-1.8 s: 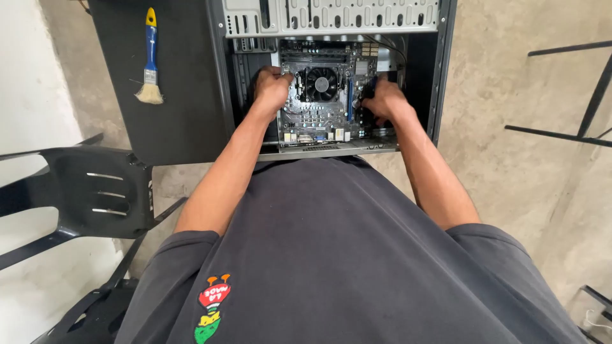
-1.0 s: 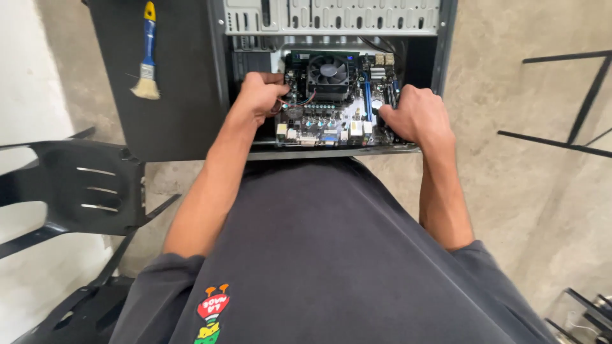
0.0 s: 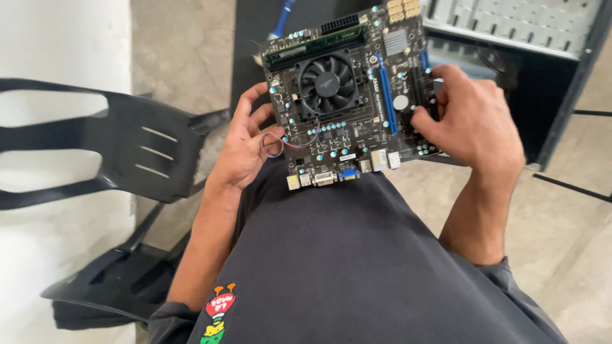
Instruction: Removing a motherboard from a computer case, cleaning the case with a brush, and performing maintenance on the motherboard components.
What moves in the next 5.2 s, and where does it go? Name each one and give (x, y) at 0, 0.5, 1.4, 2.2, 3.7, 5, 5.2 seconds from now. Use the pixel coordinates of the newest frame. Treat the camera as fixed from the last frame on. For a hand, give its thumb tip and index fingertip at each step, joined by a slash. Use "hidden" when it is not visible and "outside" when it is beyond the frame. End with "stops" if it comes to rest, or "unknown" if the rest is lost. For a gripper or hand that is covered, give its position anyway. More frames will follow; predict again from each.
motherboard with CPU fan: (352, 94) (323, 94) (341, 97) (298, 73) (288, 59) stops
blue and yellow paintbrush: (283, 19) (283, 19) (456, 26) (378, 130) (501, 80) (417, 74) (405, 98)
green RAM stick: (316, 47) (296, 54) (316, 63) (287, 34) (280, 26) stops
left hand: (284, 129)/(269, 89) (273, 118)/(264, 85) (295, 119)/(287, 88) (252, 57)/(254, 43) (360, 70)/(355, 59) (390, 76)/(394, 38) (389, 75)/(396, 37)
right hand: (424, 110)/(433, 76) (370, 107)/(386, 83) (440, 56)/(457, 27) (357, 113)/(360, 113) (499, 80)/(502, 80) (429, 74)/(424, 73) (420, 92)/(415, 97)

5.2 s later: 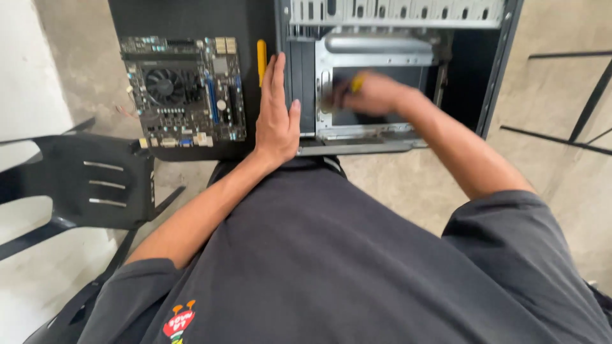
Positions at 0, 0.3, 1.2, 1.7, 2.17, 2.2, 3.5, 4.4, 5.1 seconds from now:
blue and yellow paintbrush: (342, 91) (344, 74) (330, 80) (423, 48) (395, 70) (393, 76) (422, 73) (415, 52) (435, 63)
left hand: (290, 98)/(282, 57) (292, 100)/(283, 60) (293, 98)/(280, 58) (293, 101)/(280, 60) (351, 110)/(370, 100) (362, 108)/(375, 102) (380, 30)/(394, 9) (385, 33)/(394, 9) (388, 55)/(405, 32)
right hand: (339, 101)/(336, 105) (341, 84)/(335, 82) (328, 89)/(317, 87) (421, 45)/(417, 38) (385, 77)/(383, 72) (383, 82)/(382, 77) (425, 79)/(425, 79) (408, 52)/(402, 49) (429, 81)/(430, 79)

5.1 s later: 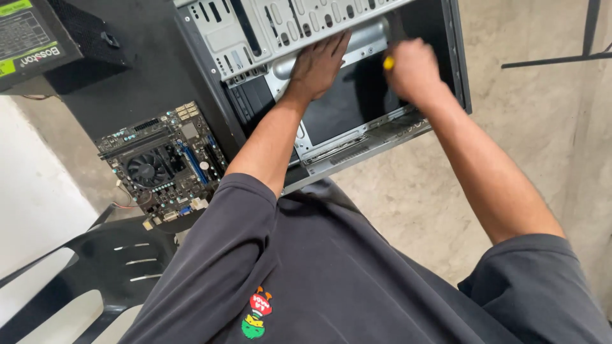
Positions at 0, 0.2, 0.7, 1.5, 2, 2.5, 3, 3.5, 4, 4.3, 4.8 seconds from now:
blue and yellow paintbrush: (391, 50) (367, 96) (328, 120) (318, 125) (301, 97) (289, 83) (332, 57) (433, 80) (503, 82) (491, 79) (471, 65)
open black computer case: (330, 72) (330, 72) (330, 72) (330, 72) (330, 72) (330, 72) (330, 72) (340, 73) (367, 40) (367, 37) (368, 51)
left hand: (343, 58)/(349, 32) (345, 62)/(350, 31) (341, 63)/(350, 29) (300, 133)/(314, 101) (278, 137)/(273, 115) (274, 138)/(275, 122) (274, 139)/(276, 130) (261, 132)/(239, 100) (274, 106)/(259, 62) (270, 121)/(237, 77) (273, 184)/(267, 163)
right hand: (393, 69)/(393, 66) (355, 99)/(350, 106) (318, 131)/(312, 132) (314, 132)/(309, 133) (294, 109)/(287, 112) (275, 90)/(273, 92) (323, 53)/(315, 49) (418, 62)/(404, 79) (487, 69)/(497, 61) (478, 78)/(488, 75) (458, 47)/(461, 45)

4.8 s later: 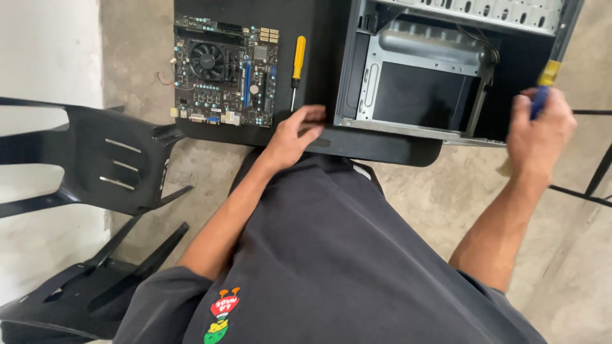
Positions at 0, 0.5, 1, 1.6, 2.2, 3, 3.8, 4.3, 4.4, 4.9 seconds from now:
blue and yellow paintbrush: (535, 107) (418, 73) (413, 89) stops
yellow-handled screwdriver: (297, 71) (297, 71) (297, 71) (305, 87) (284, 113) (264, 102) (215, 40) (276, 47) (273, 48) (272, 56)
left hand: (320, 129)/(324, 109) (280, 146)/(288, 141) (132, 74)/(141, 76) (165, 86)/(161, 53) (162, 92)/(167, 93) (157, 100)/(146, 95) (157, 77)/(163, 83) (185, 21)/(187, 27) (185, 22)/(180, 39) (179, 24)/(180, 40)
right hand: (525, 96)/(528, 97) (415, 83)/(419, 64) (266, 79)/(263, 71) (295, 88)/(313, 73) (273, 110)/(278, 104) (252, 91)/(255, 93) (199, 40)/(203, 31) (247, 36)/(253, 30) (247, 32)/(252, 34) (242, 37)/(250, 39)

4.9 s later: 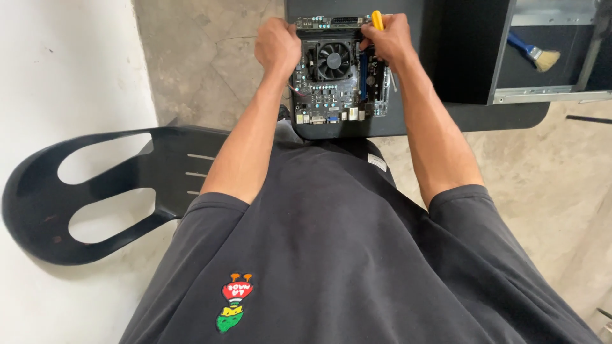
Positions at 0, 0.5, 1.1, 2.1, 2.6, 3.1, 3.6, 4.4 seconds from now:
yellow-handled screwdriver: (382, 40) (382, 32) (385, 34) outside outside outside (398, 54) (385, 85)
left hand: (291, 25)/(292, 42) (289, 26)/(288, 43) (290, 25)/(292, 31) (256, 133)/(256, 128) unknown
right hand: (362, 26)/(365, 27) (367, 25)/(366, 29) (369, 25)/(370, 26) outside unknown

